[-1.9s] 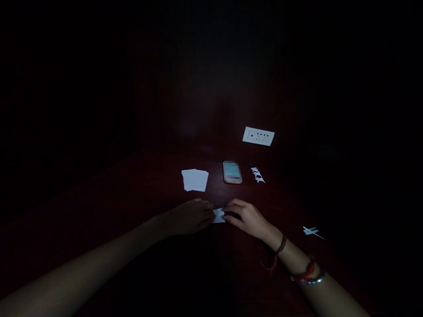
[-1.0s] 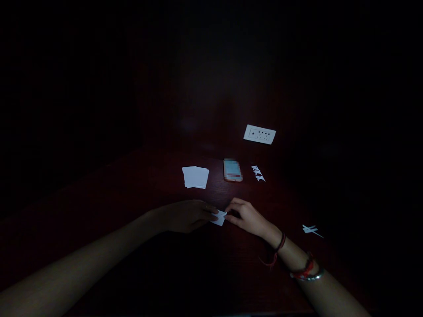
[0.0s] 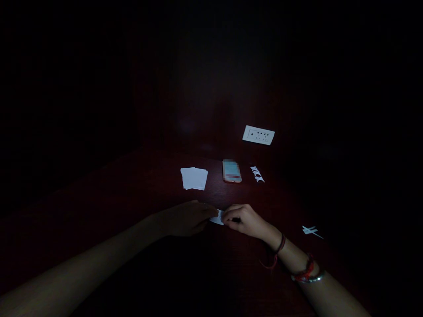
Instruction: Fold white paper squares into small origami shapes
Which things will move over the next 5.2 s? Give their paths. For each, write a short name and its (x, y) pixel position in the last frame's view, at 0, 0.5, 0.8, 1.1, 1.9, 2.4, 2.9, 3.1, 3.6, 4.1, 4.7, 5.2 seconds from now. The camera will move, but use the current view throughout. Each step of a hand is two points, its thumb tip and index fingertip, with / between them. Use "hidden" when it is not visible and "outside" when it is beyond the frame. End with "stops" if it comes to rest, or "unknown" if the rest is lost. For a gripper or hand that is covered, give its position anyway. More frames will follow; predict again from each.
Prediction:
left hand: (206, 224)/(222, 216) (205, 224)/(223, 217) (204, 228)/(222, 218) (206, 230)/(224, 218) (204, 224)/(222, 219) (206, 221)/(219, 219) (213, 211)/(212, 206) (212, 216)/(209, 212) (212, 216)/(211, 214) (212, 215)/(216, 216) (215, 219)/(218, 221) (215, 222)/(223, 217)
right hand: (227, 222)/(224, 226) (227, 223)/(222, 221) (228, 222)/(221, 221) (229, 222)/(222, 222) (228, 222)/(219, 220) (234, 217)/(229, 219) (228, 224)/(218, 224) stops

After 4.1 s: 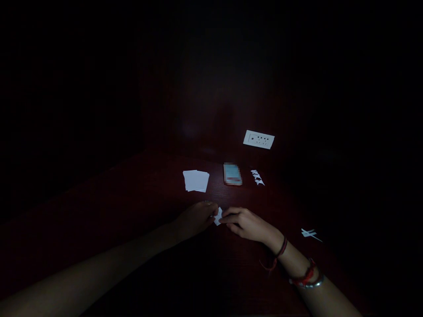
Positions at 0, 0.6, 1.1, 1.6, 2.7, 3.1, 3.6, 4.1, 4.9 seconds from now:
left hand: (214, 216)/(218, 217) (217, 220)/(220, 222) (217, 223)/(224, 218) (212, 226)/(227, 221) (207, 228)/(221, 228) (206, 230)/(217, 232) stops

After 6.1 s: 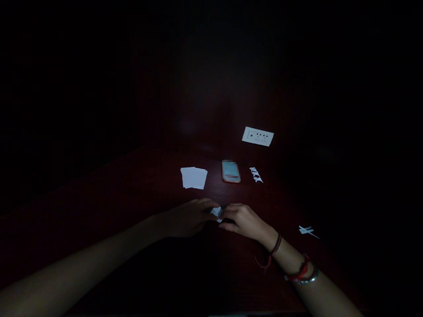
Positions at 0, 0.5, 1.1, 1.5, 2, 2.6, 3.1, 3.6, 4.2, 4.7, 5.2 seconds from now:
left hand: (205, 222)/(222, 220) (203, 224)/(222, 221) (204, 224)/(223, 220) (203, 225)/(224, 219) (204, 226)/(223, 218) (204, 227)/(222, 218) (204, 226)/(223, 218) (202, 227)/(221, 219) (202, 228)/(221, 221) stops
right hand: (222, 226)/(219, 221) (226, 218)/(224, 219) (226, 216)/(224, 219) (227, 214)/(225, 217) (226, 213)/(226, 215) (226, 213)/(226, 215) (225, 213)/(226, 215) (225, 213)/(226, 215) (226, 213)/(226, 214) (226, 220)/(216, 219) (225, 220)/(217, 220)

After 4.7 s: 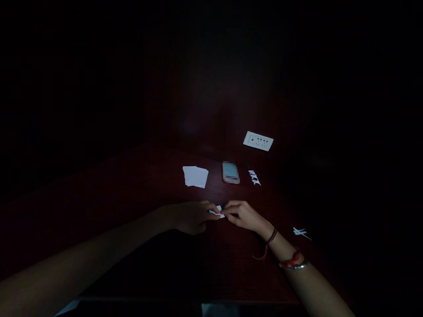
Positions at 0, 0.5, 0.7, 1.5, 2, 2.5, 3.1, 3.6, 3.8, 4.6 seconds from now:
left hand: (205, 226)/(225, 218) (205, 224)/(224, 218) (205, 223)/(224, 215) (203, 218)/(223, 211) (204, 217)/(222, 213) (208, 214)/(221, 213) stops

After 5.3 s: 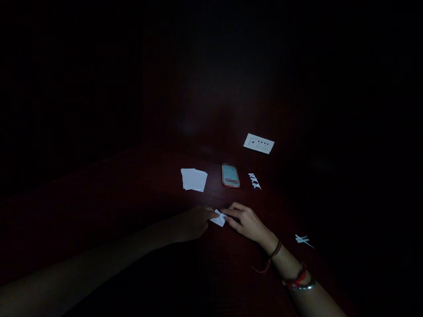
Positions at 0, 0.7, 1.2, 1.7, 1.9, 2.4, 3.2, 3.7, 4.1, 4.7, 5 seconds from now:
left hand: (206, 222)/(223, 216) (207, 226)/(218, 225) (208, 226)/(215, 224) (207, 227)/(219, 223) (207, 228)/(220, 223) (208, 227)/(221, 224) (210, 227)/(221, 223) (209, 226)/(221, 222) (207, 226)/(219, 223) (207, 223)/(220, 222) (207, 221)/(221, 220)
right hand: (229, 219)/(221, 212) (229, 219)/(222, 209) (226, 224)/(220, 219) (226, 224)/(220, 225) (226, 224)/(222, 225) (223, 223)/(224, 223) (225, 220)/(223, 223) (224, 222)/(223, 227) (225, 225)/(219, 227) (227, 226)/(219, 226) (230, 224)/(221, 222)

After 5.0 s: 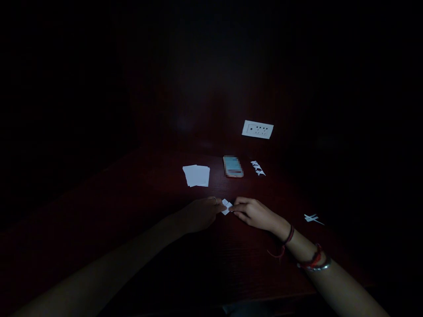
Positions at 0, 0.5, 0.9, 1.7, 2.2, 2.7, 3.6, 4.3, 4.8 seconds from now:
left hand: (215, 214)/(229, 210) (215, 214)/(228, 213) (214, 215)/(230, 216) (215, 212)/(228, 215) (217, 213)/(228, 214) (217, 213)/(231, 214) (223, 214)/(233, 214) stops
right hand: (238, 213)/(229, 213) (239, 218)/(228, 218) (238, 219)/(228, 219) (238, 221)/(231, 220) (237, 216)/(230, 213) (234, 211)/(232, 213) (236, 208)/(236, 212) (235, 207)/(236, 211) (235, 204)/(237, 207)

